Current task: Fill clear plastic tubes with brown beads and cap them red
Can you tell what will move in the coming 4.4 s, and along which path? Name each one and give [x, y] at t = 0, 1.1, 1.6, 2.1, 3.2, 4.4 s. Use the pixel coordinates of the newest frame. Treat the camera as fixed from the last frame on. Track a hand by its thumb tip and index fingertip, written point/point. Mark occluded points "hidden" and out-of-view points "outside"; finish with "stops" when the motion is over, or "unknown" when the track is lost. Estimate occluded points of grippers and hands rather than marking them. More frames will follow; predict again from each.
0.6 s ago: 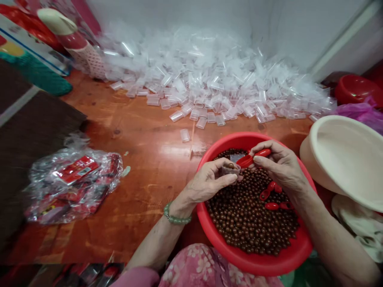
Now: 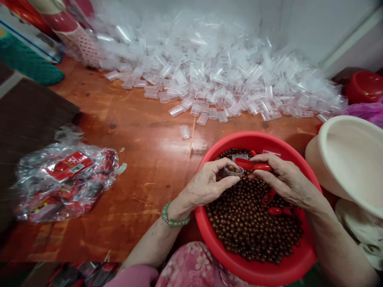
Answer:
red plastic cap: [250, 165] [257, 157] [250, 171] [251, 157] [236, 161] [230, 162]
right hand: [256, 171]/[248, 162] [254, 159]/[254, 153] [248, 175]/[243, 169] [250, 160]/[249, 151] [234, 173]/[230, 156] [226, 178]/[226, 154]

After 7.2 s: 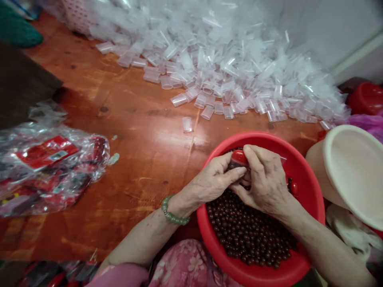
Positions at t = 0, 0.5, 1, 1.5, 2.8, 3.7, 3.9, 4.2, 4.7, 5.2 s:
red plastic cap: [239, 157] [233, 180] hidden hidden hidden hidden hidden hidden hidden hidden
clear plastic tube: [279, 159] [279, 159] [276, 159] [263, 162] hidden [248, 192] [249, 192] [253, 196] [253, 182] [250, 178]
left hand: [257, 172]/[255, 172] [253, 189]/[248, 186] unknown
right hand: [233, 177]/[241, 150] [231, 204]/[233, 175] [286, 160]/[280, 158] [271, 167]/[267, 164] [229, 202]/[222, 197] [247, 210]/[248, 210] [249, 206]/[246, 204] [256, 201]/[250, 194] [258, 194]/[255, 187] [253, 186]/[248, 162]

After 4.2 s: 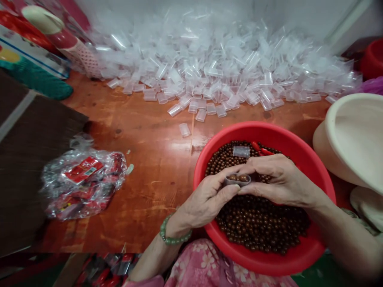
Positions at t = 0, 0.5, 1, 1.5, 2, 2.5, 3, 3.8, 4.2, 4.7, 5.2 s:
clear plastic tube: [238, 180] [233, 164] [226, 162] [236, 181] [232, 178] [235, 190] [235, 191] [228, 177] [223, 178] [220, 179] [221, 169]
red plastic cap: hidden hidden hidden [282, 203] [282, 203] [285, 194] [288, 183] [273, 169] [247, 172] [245, 182] [244, 172]
left hand: [241, 183]/[249, 163] [239, 176]/[249, 162] [239, 175]/[248, 164] [242, 183]/[249, 177] [242, 182]/[245, 171] [247, 194]/[249, 178] [247, 194]/[251, 186] [243, 182]/[244, 180] [240, 183]/[244, 178] [233, 176]/[244, 170] [238, 188]/[242, 161]
right hand: [238, 184]/[233, 178] [239, 176]/[237, 171] [237, 171]/[229, 150] [249, 157]/[246, 144] [255, 164]/[253, 158] [278, 204]/[269, 201] [288, 162]/[278, 158] [269, 133]/[258, 143] [241, 142]/[239, 146] [240, 153]/[240, 153] [247, 147]/[250, 145]

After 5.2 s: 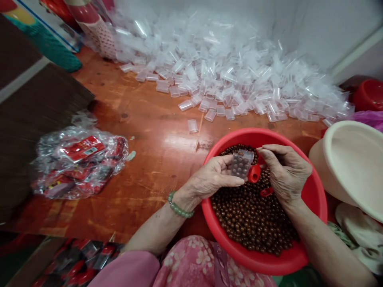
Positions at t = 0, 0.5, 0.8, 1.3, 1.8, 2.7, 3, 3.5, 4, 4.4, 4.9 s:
clear plastic tube: [241, 164] [236, 161] [230, 160] [231, 159] [236, 160] [239, 165] stops
red plastic cap: [255, 172] [246, 171] [242, 163] [244, 163] [252, 162] [257, 157] [264, 148] [244, 152] [242, 155] stops
left hand: [249, 185]/[252, 162] [252, 178]/[248, 159] [250, 174]/[244, 159] [248, 171]/[246, 159] [248, 176]/[249, 158] [248, 174]/[251, 170] [249, 177]/[250, 167] [247, 174]/[252, 167] [241, 173]/[246, 172] [243, 172]/[244, 177] [243, 169]/[243, 176]
right hand: [260, 149]/[262, 148] [252, 160]/[253, 154] [245, 168]/[244, 162] [244, 168]/[243, 164] [254, 165]/[255, 159] [263, 163]/[256, 158] [266, 150]/[266, 143] [247, 155]/[246, 149] [245, 158]/[244, 153] [244, 160]/[243, 157] [245, 161]/[244, 156]

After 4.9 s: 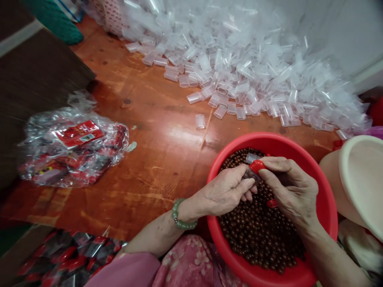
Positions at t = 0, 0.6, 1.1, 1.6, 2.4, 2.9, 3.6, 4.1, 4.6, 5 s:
clear plastic tube: [251, 175] [249, 176] [246, 172] [250, 186] hidden hidden hidden hidden hidden hidden
clear plastic tube: [252, 158] [252, 158] [252, 158] [252, 158] [252, 158] [252, 159] [250, 163] [240, 195] [246, 194] [251, 183]
left hand: [258, 180]/[256, 187] [256, 185]/[253, 187] [265, 179]/[257, 186] [265, 182]/[264, 194] [243, 195]/[252, 199] unknown
right hand: [261, 171]/[262, 167] [261, 172]/[261, 169] [235, 197]/[253, 158] [242, 188]/[253, 163] [243, 235]/[226, 219] [255, 166]/[253, 159] [245, 157]/[252, 159] [233, 187]/[242, 189] [242, 183]/[246, 188] [264, 171]/[255, 170]

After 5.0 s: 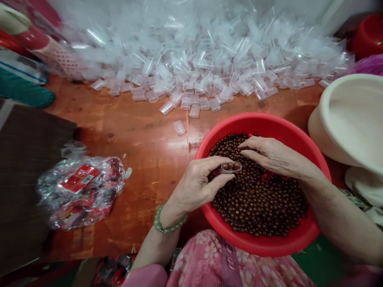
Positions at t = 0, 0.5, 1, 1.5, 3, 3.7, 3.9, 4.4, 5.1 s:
clear plastic tube: [229, 168] [240, 168] [240, 163] [231, 160] [229, 164] [226, 160] [225, 159] [215, 159] [215, 155]
red plastic cap: [266, 176] [266, 176] [266, 174] [249, 168] [252, 147] [248, 155] [250, 150] [240, 157] [235, 156]
left hand: [237, 177]/[242, 171] [244, 172]/[248, 166] [249, 173]/[249, 165] [244, 167]/[241, 161] [236, 174]/[242, 158] [236, 168]/[241, 160] [236, 167]/[239, 157] [235, 160]/[231, 153] [232, 159]/[228, 149]
right hand: [243, 152]/[237, 154] [274, 153]/[266, 154] [268, 176]/[269, 176] [257, 168]/[246, 168] [251, 154]/[242, 144] [254, 158]/[246, 157] [254, 154]/[247, 149] [242, 164]/[239, 147] [241, 161]/[224, 148]

